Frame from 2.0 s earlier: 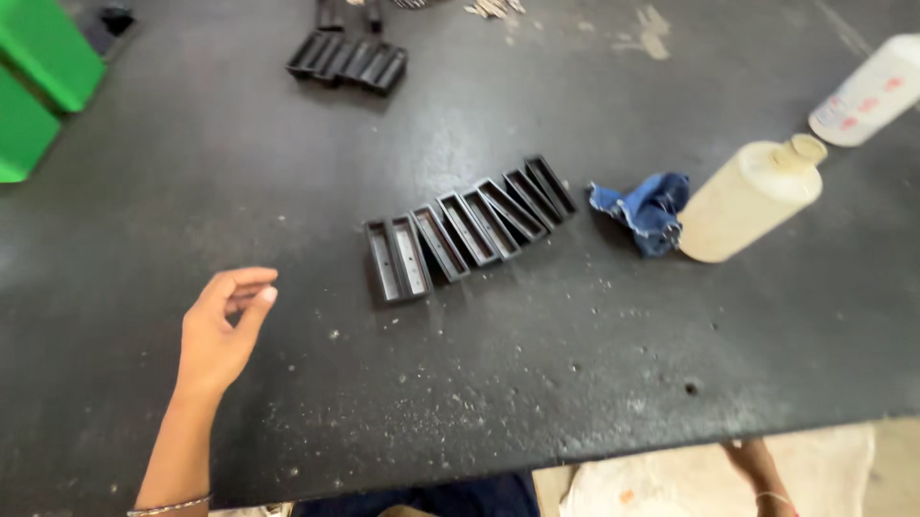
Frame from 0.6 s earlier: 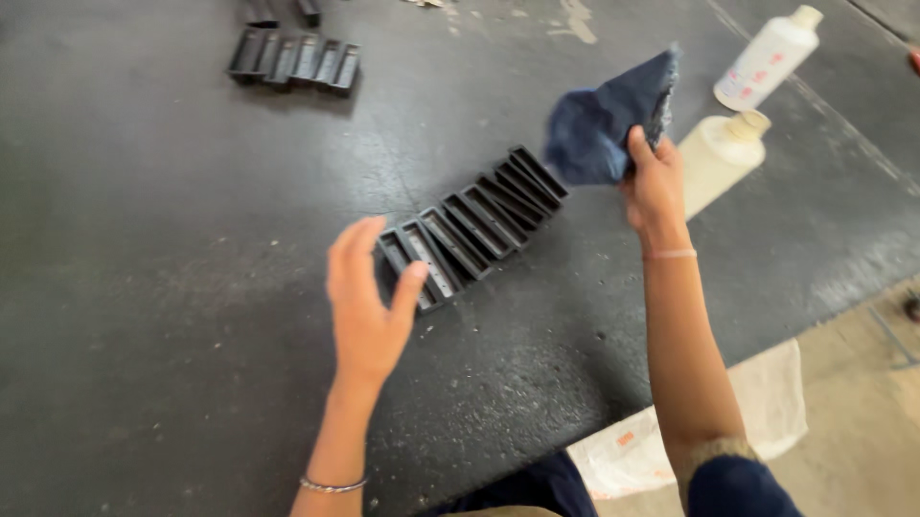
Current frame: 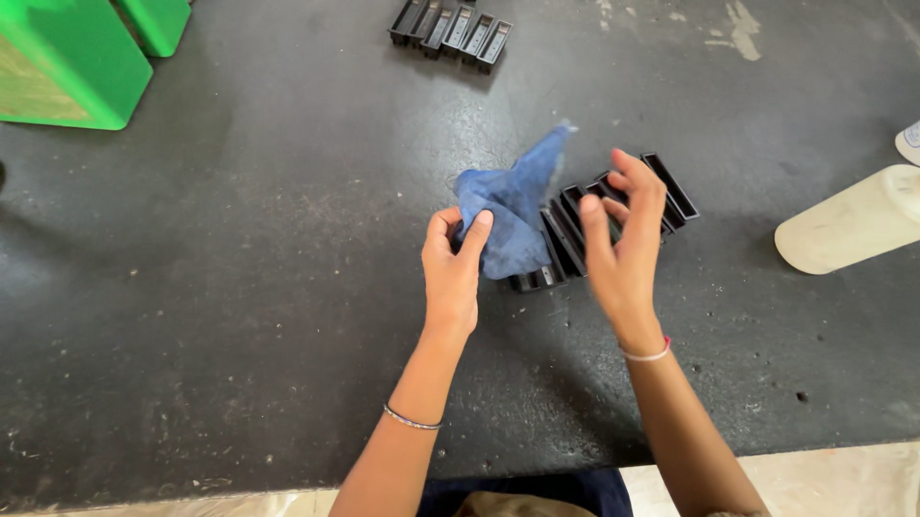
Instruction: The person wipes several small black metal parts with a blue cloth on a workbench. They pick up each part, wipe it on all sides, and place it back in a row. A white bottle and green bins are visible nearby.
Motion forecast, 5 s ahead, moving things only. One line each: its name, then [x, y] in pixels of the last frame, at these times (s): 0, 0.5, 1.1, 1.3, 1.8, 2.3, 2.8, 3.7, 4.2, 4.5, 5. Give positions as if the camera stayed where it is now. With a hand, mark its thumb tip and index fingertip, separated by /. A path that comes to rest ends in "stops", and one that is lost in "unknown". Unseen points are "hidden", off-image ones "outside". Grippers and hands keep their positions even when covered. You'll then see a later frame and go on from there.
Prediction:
blue cloth: [510, 213] [527, 235] [621, 229] [660, 227] [744, 222] [908, 162] hidden hidden hidden [654, 197] [561, 215]
cream-white plastic bottle: [855, 221] [855, 221] [855, 221] [855, 221] [855, 221] [843, 226] [858, 231] [894, 243] [841, 272] stops
black rectangular hollow part: [522, 280] [522, 280] [522, 280] [522, 280] [522, 280] [522, 280] [522, 280] [522, 280] [507, 252] [476, 232] [472, 234]
left hand: [483, 215]/[476, 212] [505, 223]/[510, 211] [480, 202]/[519, 201] [464, 191]/[507, 191] [500, 258]/[529, 233] [454, 217]/[493, 203] [438, 211]/[475, 208] [445, 212]/[462, 216] [503, 254]/[485, 261] [466, 231]/[457, 242] [451, 217]/[453, 206]
right hand: [583, 209]/[606, 162] [551, 219]/[536, 201] [491, 254]/[508, 224] [551, 265]/[561, 248] [750, 246]/[750, 246] [914, 161]/[919, 159] unknown

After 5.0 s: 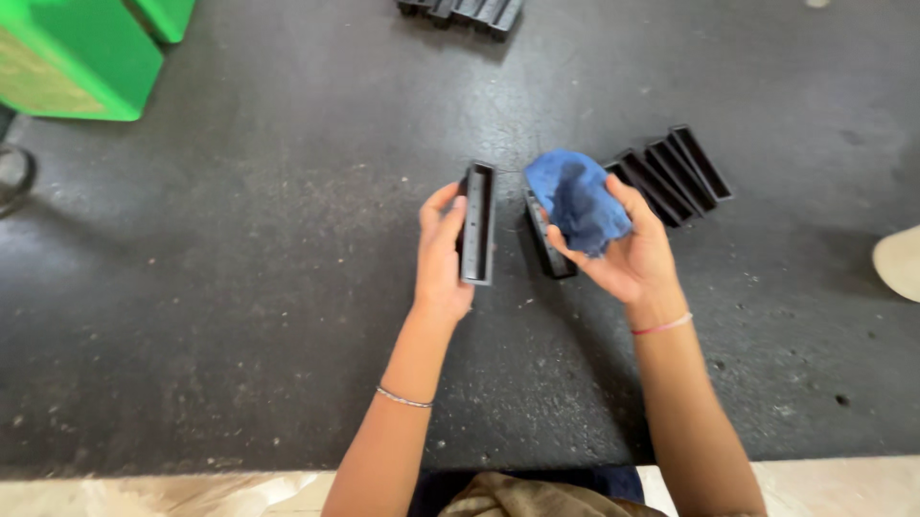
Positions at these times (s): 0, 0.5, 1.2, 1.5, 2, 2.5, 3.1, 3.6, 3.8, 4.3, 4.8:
blue cloth: [578, 200] [545, 188] [479, 211] [510, 191] [499, 203] [509, 214] [434, 286] [433, 301] [441, 299] [519, 225] [535, 218]
black rectangular hollow part: [477, 224] [493, 246] [482, 262] [502, 258] [495, 255] [497, 264] [436, 227] [452, 233] [460, 233] [485, 270] [489, 264]
left hand: [456, 203]/[460, 191] [482, 207]/[495, 187] [467, 207]/[485, 186] [488, 212]/[498, 192] [472, 211]/[485, 195] [480, 213]/[492, 199] [406, 192]/[418, 176] [430, 191]/[448, 181] [443, 196]/[462, 184] [486, 218]/[504, 205] [487, 212]/[507, 203]
right hand: [616, 178]/[571, 175] [555, 224]/[549, 175] [507, 241]/[475, 220] [539, 224]/[509, 186] [527, 241]/[490, 207] [536, 250]/[500, 211] [477, 309]/[428, 296] [465, 320]/[432, 316] [476, 314]/[442, 310] [546, 250]/[520, 229] [548, 237]/[535, 217]

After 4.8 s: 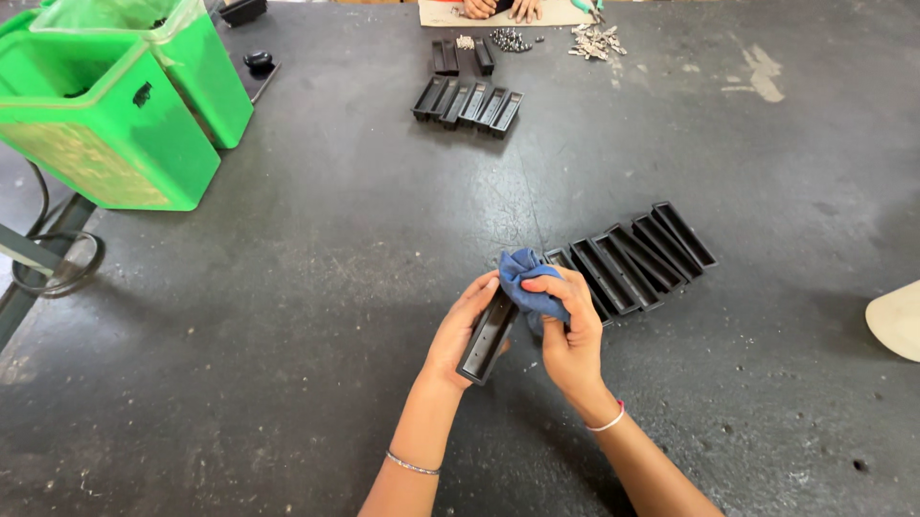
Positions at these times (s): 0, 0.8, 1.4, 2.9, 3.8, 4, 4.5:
blue cloth: [530, 284] [455, 363] [516, 291] [432, 271] [494, 310] [503, 308] [506, 305]
black rectangular hollow part: [492, 327] [450, 299] [502, 335] [437, 304] [408, 277] [410, 285] [420, 298]
left hand: [489, 281]/[508, 272] [430, 266]/[452, 282] [495, 289]/[509, 283] [407, 270]/[423, 243] [354, 266]/[378, 240] [352, 269]/[388, 247] [401, 261]/[428, 246]
right hand: [544, 302]/[530, 284] [494, 374]/[462, 361] [539, 320]/[513, 296] [454, 303]/[435, 264] [499, 310]/[491, 282] [506, 311]/[499, 283] [510, 309]/[506, 280]

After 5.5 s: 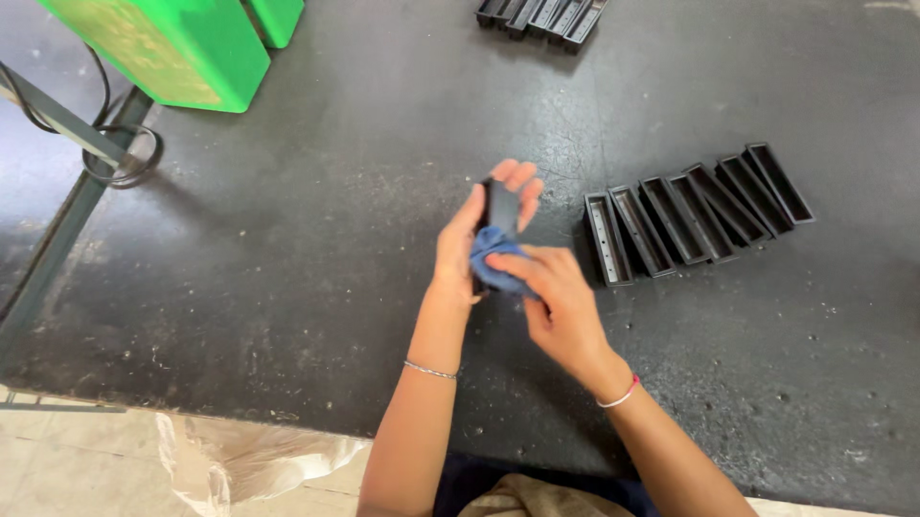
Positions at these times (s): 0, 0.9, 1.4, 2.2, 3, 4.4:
blue cloth: [499, 261] [533, 270] [563, 244] [508, 305] [597, 232] [648, 220]
black rectangular hollow part: [497, 218] [458, 221] [486, 235] [461, 226] [515, 225] [557, 261]
left hand: [478, 183]/[514, 163] [432, 182]/[458, 158] [483, 197]/[512, 188] [441, 192]/[468, 176] [492, 189]/[507, 168] [558, 224]/[566, 207]
right hand: [535, 291]/[502, 257] [545, 289]/[525, 260] [566, 251]/[567, 220] [538, 322]/[504, 302] [597, 238]/[605, 200] [640, 222]/[668, 188]

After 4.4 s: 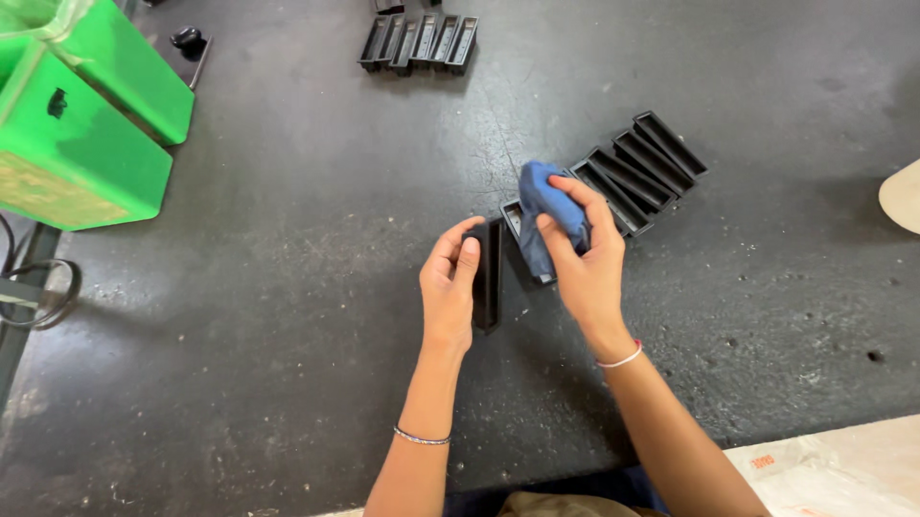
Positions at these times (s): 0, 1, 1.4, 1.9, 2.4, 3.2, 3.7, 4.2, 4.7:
blue cloth: [548, 215] [532, 230] [526, 242] [509, 243] [491, 252] [515, 247] [492, 244] [461, 294] [473, 304]
black rectangular hollow part: [486, 274] [493, 277] [490, 275] [435, 254] [481, 292] [434, 256] [467, 271] [424, 249] [410, 256]
left hand: [474, 240]/[480, 221] [491, 249]/[493, 231] [480, 245]/[481, 226] [397, 227]/[411, 205] [471, 241]/[477, 224] [403, 225]/[422, 212] [447, 228]/[465, 221] [393, 228]/[406, 219] [375, 235]/[373, 222]
right hand: [541, 219]/[555, 181] [523, 236]/[527, 201] [511, 251]/[515, 216] [498, 259]/[502, 220] [512, 270]/[488, 244] [514, 261]/[505, 229] [529, 267]/[490, 236] [490, 312]/[452, 289] [469, 309]/[460, 281]

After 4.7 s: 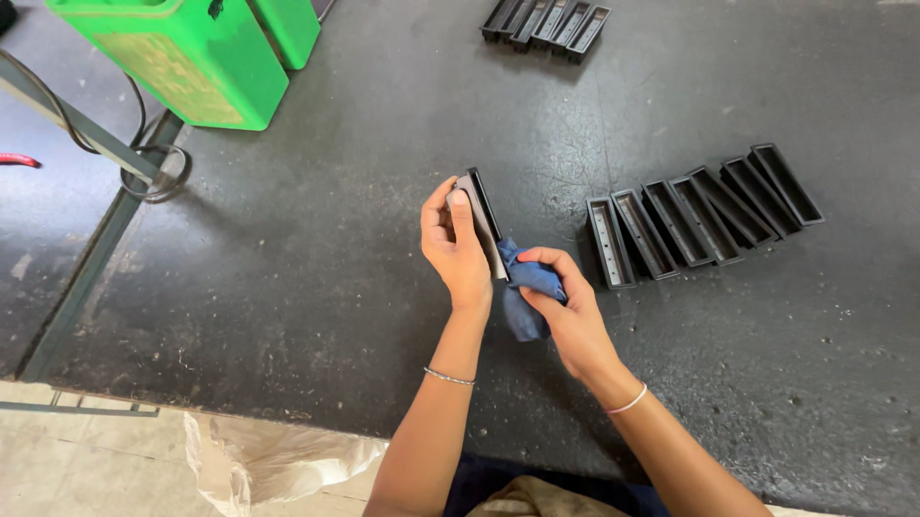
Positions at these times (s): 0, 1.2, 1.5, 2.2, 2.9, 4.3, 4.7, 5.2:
blue cloth: [529, 287] [619, 220] [623, 223] [759, 178] [866, 198] [861, 206] [860, 206] [844, 211]
black rectangular hollow part: [482, 225] [553, 276] [554, 277] [552, 263] [526, 209] [518, 211] [501, 196] [527, 149]
left hand: [456, 196]/[456, 184] [560, 236]/[568, 226] [560, 233]/[567, 224] [543, 230]/[558, 213] [497, 217]/[488, 176] [481, 225]/[477, 193] [477, 220]/[460, 196] [515, 178]/[498, 161]
right hand: [524, 291]/[523, 262] [603, 236]/[632, 205] [609, 237]/[634, 206] [732, 190]/[780, 160] [838, 211]/[898, 183] [842, 211]/[897, 182] [836, 217]/[898, 191] [828, 210]/[885, 190]

